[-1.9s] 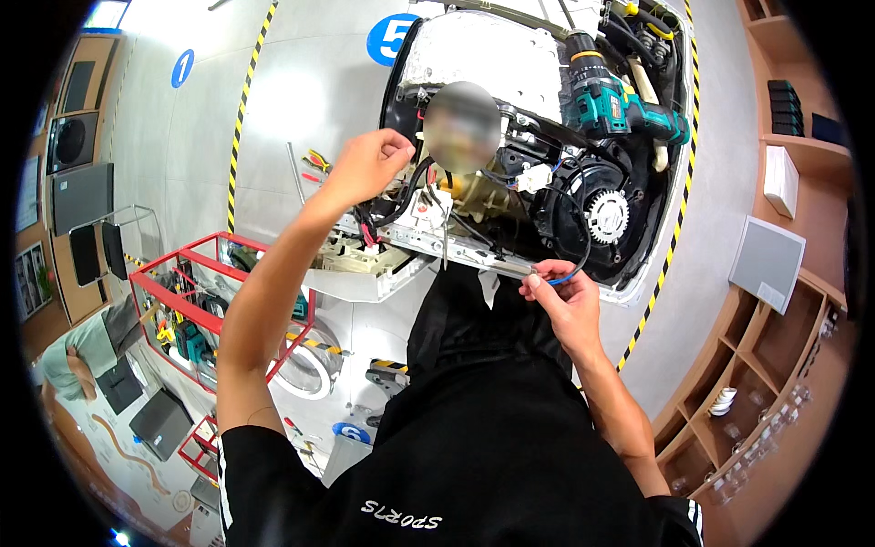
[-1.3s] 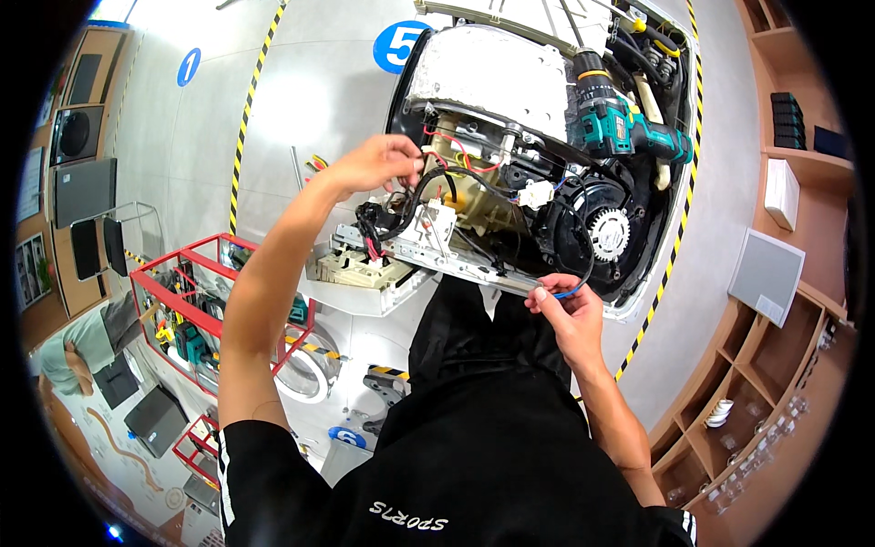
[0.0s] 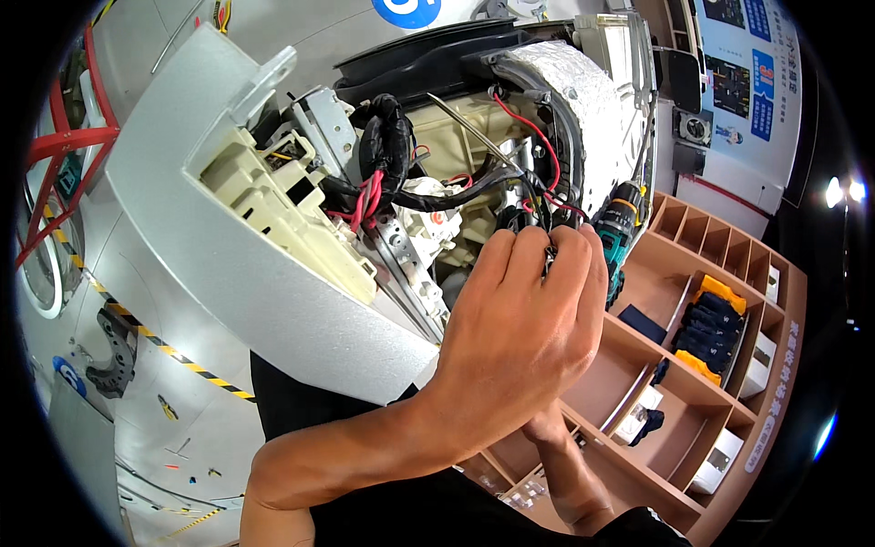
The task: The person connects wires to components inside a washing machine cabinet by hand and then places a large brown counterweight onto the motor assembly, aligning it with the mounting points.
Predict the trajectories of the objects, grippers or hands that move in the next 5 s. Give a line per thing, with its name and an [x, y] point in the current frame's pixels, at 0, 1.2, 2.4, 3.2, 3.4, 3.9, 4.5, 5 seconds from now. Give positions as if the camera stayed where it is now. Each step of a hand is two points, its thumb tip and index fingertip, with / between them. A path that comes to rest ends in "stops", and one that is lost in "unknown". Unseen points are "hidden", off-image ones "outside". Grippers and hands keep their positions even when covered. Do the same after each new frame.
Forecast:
thin metal sensor probe: [469, 129] [500, 108] [478, 137] [493, 149] [487, 145] [471, 120] [437, 98] [502, 136]
red wire with round metal sensor: [544, 141] [544, 141] [522, 145] [532, 151] [537, 150] [500, 156] [553, 192] [604, 237]
left hand: [551, 293]/[576, 237] [526, 221]/[539, 207] [493, 162]/[486, 141] [486, 167]/[479, 154] [483, 172]/[477, 156] [494, 173]/[502, 131] [484, 161]/[489, 129] [495, 142]/[477, 139]
right hand: [496, 389]/[491, 379] [588, 139]/[583, 123] [544, 161]/[549, 144] [549, 179]/[549, 158] [555, 188]/[556, 166] [521, 188]/[522, 162] [551, 222]/[564, 171] [594, 236]/[568, 227]

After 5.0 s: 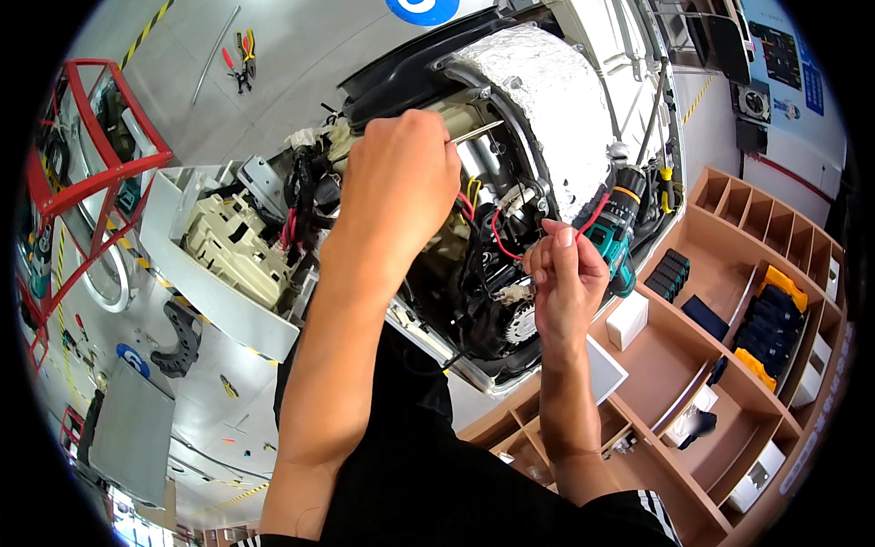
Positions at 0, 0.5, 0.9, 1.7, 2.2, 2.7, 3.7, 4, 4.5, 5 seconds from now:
thin metal sensor probe: [474, 133] [453, 138] [469, 130] [476, 119] [479, 115] [468, 124] [473, 125] stops
red wire with round metal sensor: [581, 230] [575, 228] [576, 232] [569, 169] [555, 157] [565, 143] [546, 130] stops
left hand: [440, 146]/[428, 145] [425, 154]/[415, 157] [453, 135]/[444, 135] [463, 124]/[458, 125] [471, 122]/[461, 125] [445, 143]/[436, 136] [453, 142]/[450, 142] [457, 149]/[457, 144] [452, 139]/[453, 129] [451, 152]/[458, 132]
right hand: [564, 229]/[538, 221] [551, 234]/[528, 227] [548, 236]/[526, 230] [559, 173]/[554, 164] [541, 165]/[535, 160] [553, 151]/[548, 146] [540, 142]/[535, 132] stops

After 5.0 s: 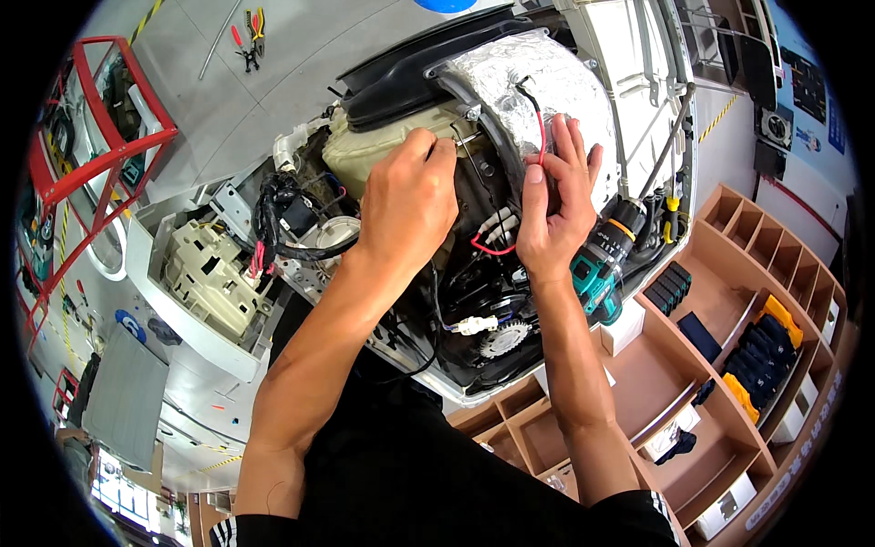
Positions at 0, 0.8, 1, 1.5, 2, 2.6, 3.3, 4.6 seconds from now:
thin metal sensor probe: [468, 139] [455, 127] [453, 126] [453, 122] [451, 122] [437, 116] hidden hidden
red wire with round metal sensor: [537, 157] [534, 157] [532, 158] [529, 158] [531, 154] [528, 152] [530, 263] [538, 279]
left hand: [437, 170]/[446, 148] [457, 154]/[460, 147] [456, 152]/[459, 147] [465, 144]/[467, 141] [466, 143]/[464, 137] [431, 155]/[410, 118] [435, 190]/[403, 155] [377, 131]/[375, 133]

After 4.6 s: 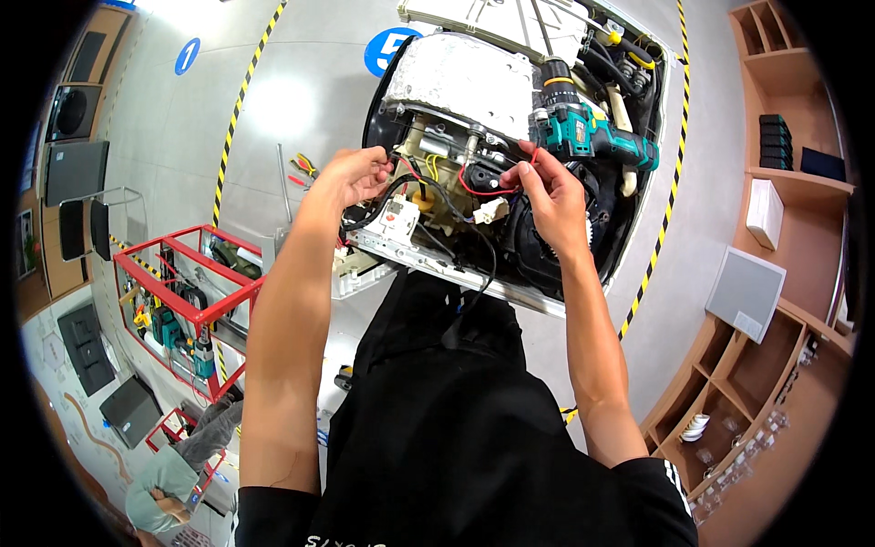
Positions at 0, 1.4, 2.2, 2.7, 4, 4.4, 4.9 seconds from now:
red wire with round metal sensor: [528, 163] [503, 156] [500, 159] [506, 166] [507, 164] [501, 145] [492, 126]
red wire with black terminal: [409, 164] [418, 148] stops
left hand: [384, 159]/[384, 161] [388, 128]/[393, 130] [374, 126]/[381, 129] [382, 136]/[377, 126] [389, 148]/[397, 141] [386, 149]/[396, 144] [387, 138]/[395, 132]
right hand: [520, 167]/[518, 150] [515, 110]/[489, 107] [538, 121]/[537, 128] [554, 146]/[544, 140] [545, 126]/[541, 105] [529, 105]/[524, 86] [525, 86]/[536, 80]

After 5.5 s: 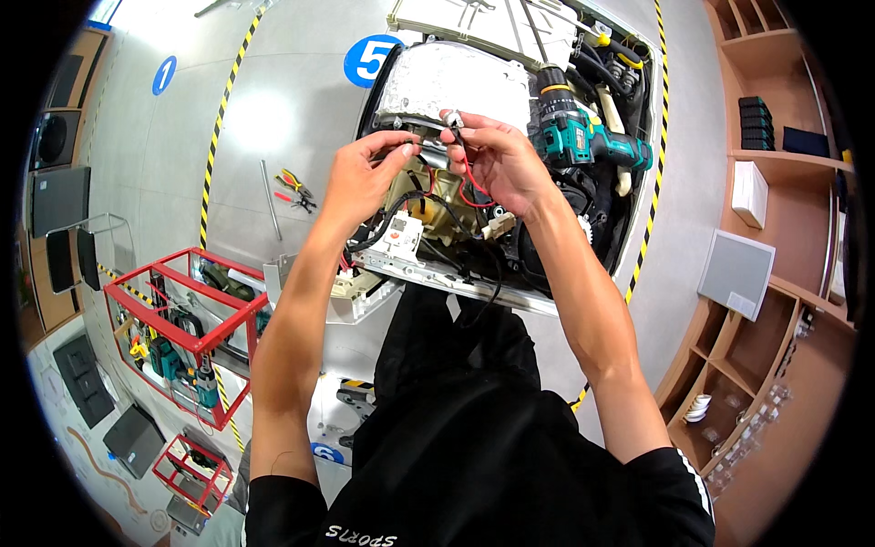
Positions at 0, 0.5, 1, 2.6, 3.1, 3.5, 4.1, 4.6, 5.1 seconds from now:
red wire with round metal sensor: [468, 167] [488, 166] [486, 157] [447, 152] [444, 168] [437, 173] [430, 175] [431, 173] [438, 176]
red wire with black terminal: [428, 164] [429, 166] [429, 163] [432, 171] [431, 176] [431, 176] [423, 179] [417, 181] [425, 182]
left hand: [409, 148]/[415, 140] [416, 142]/[422, 134] [417, 142]/[425, 134] [425, 139]/[423, 132] [423, 142]/[420, 130] [423, 137]/[424, 126] [419, 138]/[421, 127] [418, 152]/[417, 136] [426, 150]/[428, 142]
right hand: [464, 125]/[444, 117] [485, 115]/[456, 110] [488, 120]/[450, 113] [450, 117]/[457, 103] [432, 135]/[426, 115] [444, 130]/[423, 120] [435, 131]/[426, 126] [444, 129]/[436, 116] [452, 134]/[440, 127]

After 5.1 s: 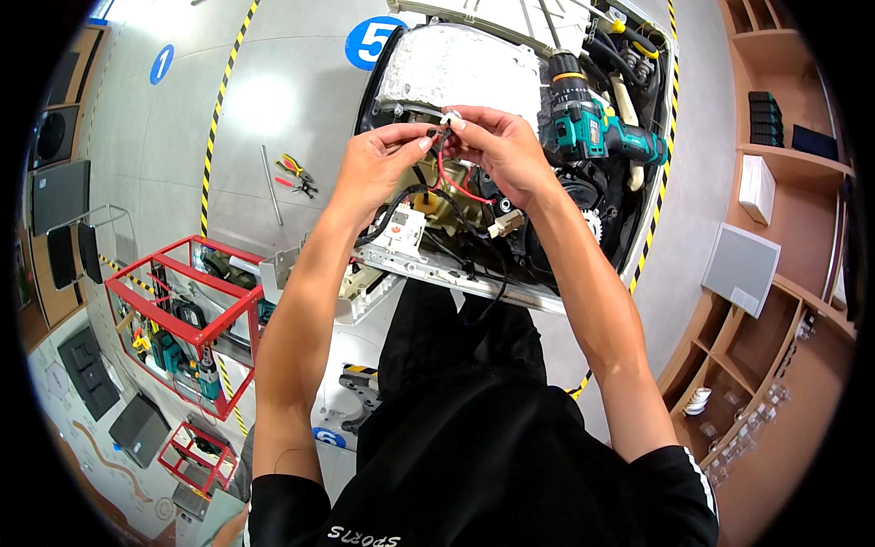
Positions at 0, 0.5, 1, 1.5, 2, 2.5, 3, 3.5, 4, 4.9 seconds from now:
red wire with round metal sensor: [442, 167] [459, 175] [467, 175] [468, 174] [453, 173] [445, 167] [433, 160] [436, 170] [436, 178] [428, 179]
red wire with black terminal: [428, 174] [436, 176] [437, 175] [441, 175] [437, 174] [434, 173] [435, 178] [431, 176] [428, 173] [411, 159]
left hand: [429, 140]/[431, 130] [440, 143]/[442, 132] [440, 149]/[441, 141] [441, 149]/[444, 148] [438, 144]/[441, 146] [432, 135]/[435, 138] [424, 126]/[437, 129] [431, 131]/[440, 136] [435, 137]/[444, 143] [394, 130]/[391, 130]
right hand: [456, 123]/[444, 115] [459, 135]/[462, 121] [461, 139]/[457, 119] [475, 135]/[459, 117] [460, 141]/[454, 115] [455, 139]/[454, 107] [449, 129]/[443, 100] [456, 136]/[444, 108] [459, 139]/[447, 124] [548, 152]/[536, 133]

